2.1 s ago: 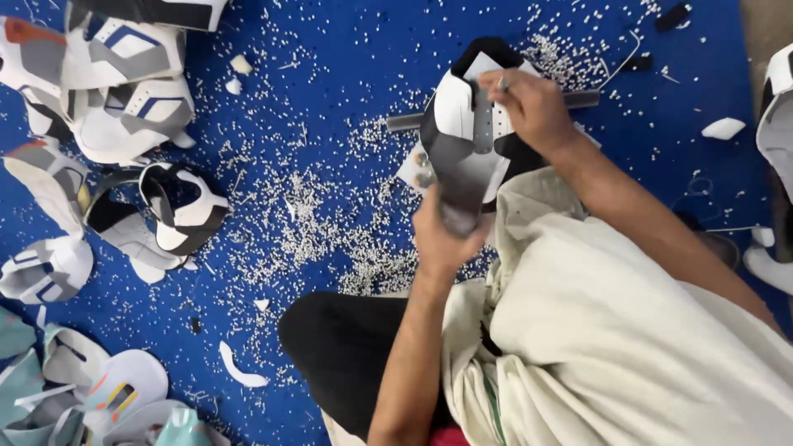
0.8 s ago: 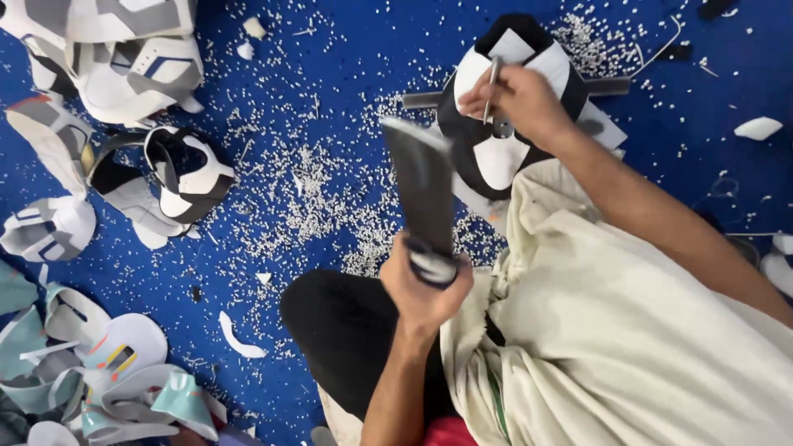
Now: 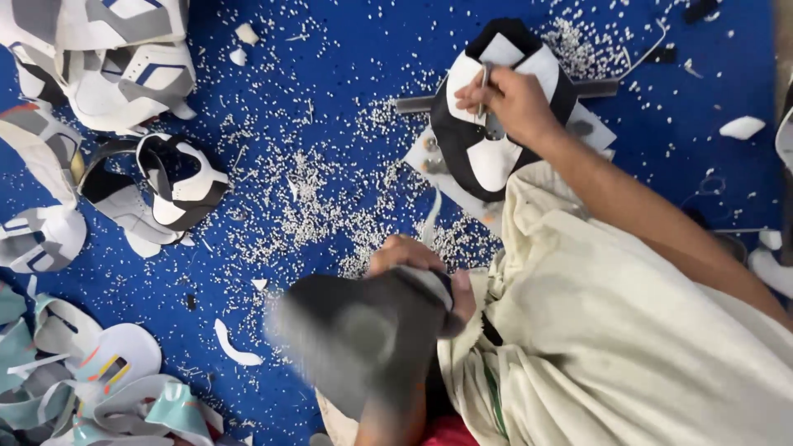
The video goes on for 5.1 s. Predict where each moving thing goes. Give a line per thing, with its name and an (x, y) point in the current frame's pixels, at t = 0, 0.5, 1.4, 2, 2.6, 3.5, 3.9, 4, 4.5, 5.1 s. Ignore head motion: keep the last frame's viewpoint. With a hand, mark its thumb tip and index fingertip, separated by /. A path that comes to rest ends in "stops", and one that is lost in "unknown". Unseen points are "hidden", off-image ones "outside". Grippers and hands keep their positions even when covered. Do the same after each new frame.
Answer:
flat metal striking bar with wrapped handle: (372, 328) (413, 242) (449, 172) (464, 183) (423, 272) (423, 272) (428, 250) (429, 244) (436, 216) (420, 220)
thin metal hole punch: (482, 92) (480, 79) (499, 45) (534, 47) hidden hidden hidden hidden (536, 104) (504, 111)
black and white shoe upper: (501, 111) (501, 111) (501, 111) (501, 111) (508, 88) (180, 80) stops
black and white shoe upper: hidden hidden hidden hidden outside outside (494, 101) stops
left hand: (460, 268)/(422, 250) (466, 242)/(432, 236) (468, 229)/(441, 218) (468, 242)/(442, 226) (471, 98)/(435, 95) (448, 13)/outside (458, 184)/(479, 155) (460, 184)/(489, 156) (454, 253)/(441, 211) (444, 294)/(403, 245)
right hand: (478, 87)/(475, 94) (476, 74)/(473, 83) (490, 50)/(481, 54) (532, 44)/(523, 52) outside (543, 3)/outside (549, 165)/(523, 126) (549, 166)/(522, 134) (523, 106)/(518, 104) (500, 113)/(496, 118)

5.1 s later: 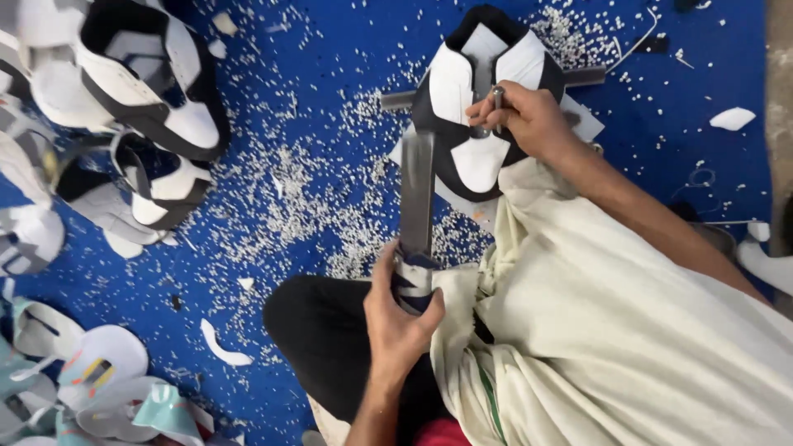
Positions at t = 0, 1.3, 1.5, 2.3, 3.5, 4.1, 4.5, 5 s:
flat metal striking bar with wrapped handle: (415, 223) (464, 171) (402, 192) (471, 155) (476, 142) (295, 401) (440, 190) (352, 372)
thin metal hole punch: (498, 104) (505, 93) (508, 70) (515, 69) (523, 52) (469, 97) (480, 104) (464, 95)
left hand: (439, 295)/(396, 245) (476, 235)/(451, 218) (468, 243)/(437, 233) (480, 217)/(453, 203) (481, 217)/(452, 193) (445, 313)/(390, 293) (457, 248)/(430, 236) (440, 256)/(407, 251)
right hand: (494, 106)/(490, 112) (503, 103)/(495, 104) (502, 64)/(496, 74) (509, 67)/(501, 79) (517, 50)/(514, 60) (462, 98)/(458, 101) (471, 102)/(464, 104) (460, 100)/(455, 103)

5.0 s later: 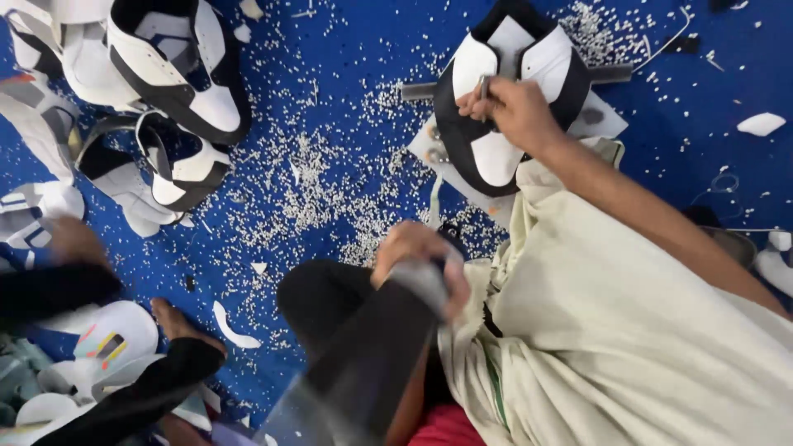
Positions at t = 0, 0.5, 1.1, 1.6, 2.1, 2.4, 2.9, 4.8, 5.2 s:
flat metal striking bar with wrapped handle: (365, 365) (399, 316) (460, 163) (451, 188) (326, 380) (440, 172) (455, 231) stops
thin metal hole punch: (483, 95) (487, 91) (483, 94) (479, 96) (490, 36) (499, 56) (590, 68) hidden hidden
black and white shoe upper: (509, 97) (509, 97) (509, 97) (509, 97) (509, 97) (509, 97) (523, 107) outside outside
left hand: (457, 254)/(423, 248) (464, 244)/(437, 241) (469, 223)/(444, 211) (469, 219)/(442, 208) (461, 256)/(407, 243) (455, 240)/(427, 224) (458, 133)/(430, 121) unknown
right hand: (479, 100)/(474, 103) (481, 93)/(475, 92) (483, 108)/(471, 94) (479, 89)/(472, 85) (487, 36)/(484, 43) (490, 60)/(479, 58) (573, 74)/(583, 53) outside outside

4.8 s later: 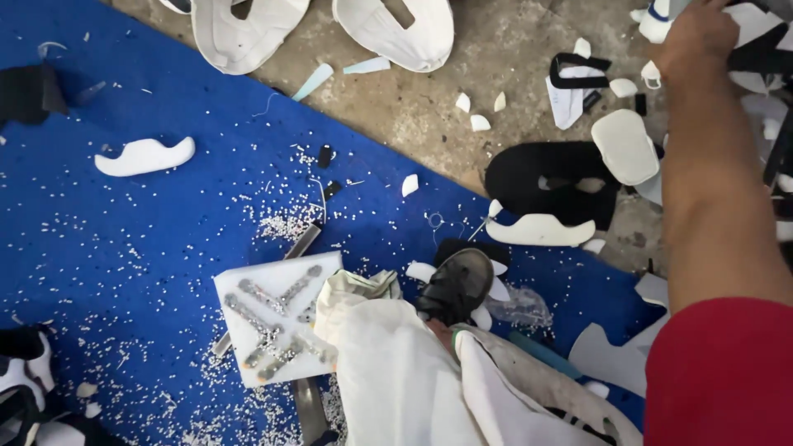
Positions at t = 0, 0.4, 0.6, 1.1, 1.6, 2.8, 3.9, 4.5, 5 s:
flat metal striking bar with wrapped handle: (311, 415) (311, 415) (311, 415) (311, 415) (311, 415) (311, 415) (304, 422) outside (288, 373)
thin metal hole punch: hidden hidden hidden hidden hidden hidden (263, 293) (267, 317) (274, 305)
white shoe upper with blue stripes: (396, 30) (396, 30) (396, 30) (381, 41) (340, 96) (171, 329) (203, 354) stops
black and white shoe upper: (756, 37) (651, 30) (532, 99) (342, 212) stops
white and grey shoe upper: (663, 22) (582, 77) (439, 145) (270, 351) stops
right hand: (634, 60)/(701, 19) (594, 90)/(626, 49) (498, 174)/(491, 147) (421, 55)/(434, 32) (384, 106)/(385, 94) (217, 297)/(192, 284) (265, 304)/(255, 304) (267, 324)/(268, 327) (278, 316)/(270, 320)

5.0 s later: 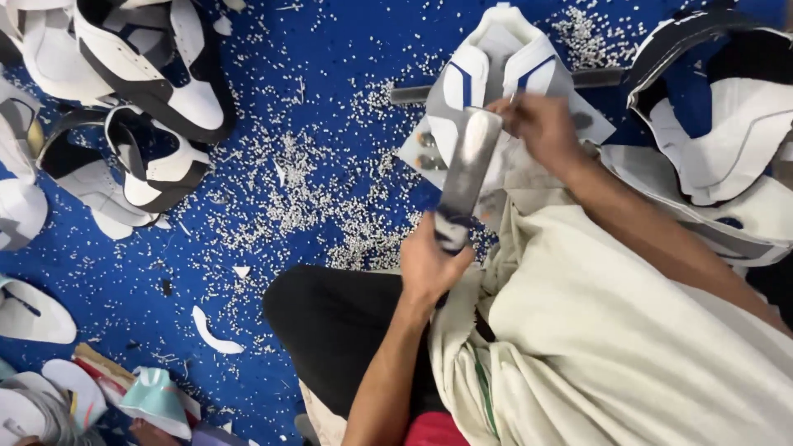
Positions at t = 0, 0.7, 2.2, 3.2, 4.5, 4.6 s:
flat metal striking bar with wrapped handle: (466, 180) (472, 169) (477, 153) (416, 187) (445, 176) (442, 184)
thin metal hole punch: (513, 102) (511, 104) hidden (514, 47) (486, 78) (484, 80)
left hand: (468, 244)/(446, 224) (480, 233)/(453, 217) (483, 214)/(449, 201) (449, 242)/(425, 236) (452, 233)/(430, 222) (457, 239)/(431, 231)
right hand: (504, 117)/(493, 112) (509, 115)/(492, 106) (501, 87)/(496, 86) (505, 42)/(502, 44) (463, 115)/(454, 106) (471, 76)/(465, 78)

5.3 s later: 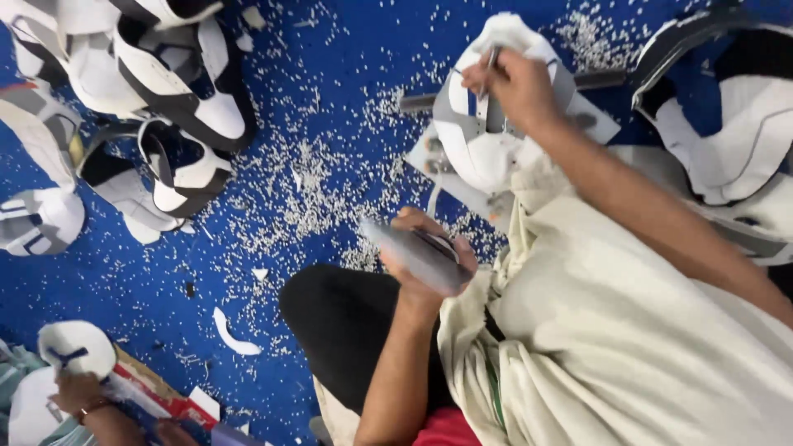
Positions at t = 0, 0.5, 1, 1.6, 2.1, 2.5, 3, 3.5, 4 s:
flat metal striking bar with wrapped handle: (415, 254) (412, 277) (355, 227) (413, 255) (375, 274) (375, 274) (375, 274) hidden hidden
thin metal hole punch: (488, 72) (495, 57) (496, 30) (699, 68) hidden hidden hidden hidden hidden
white shoe upper with blue stripes: (498, 104) (498, 104) (498, 104) (498, 104) (504, 40) outside stops
black and white shoe upper: (716, 105) (716, 105) (716, 105) (716, 105) (680, 74) (427, 127) (467, 64) (483, 65) (466, 65)
left hand: (467, 221)/(436, 207) (469, 222)/(440, 207) (455, 246)/(406, 234) (425, 289)/(391, 285) (475, 47)/(455, 43) (408, 131)/(397, 120) (435, 73)/(440, 21) (461, 154)/(472, 122) (467, 156)/(461, 136)
right hand: (479, 68)/(476, 71) (487, 53)/(484, 59) (487, 17)/(484, 28) (673, 54)/(680, 47) (680, 67)/(703, 41) (512, 177)/(503, 160) (521, 60)/(527, 20) (548, 122)/(519, 80) (536, 140)/(505, 116)

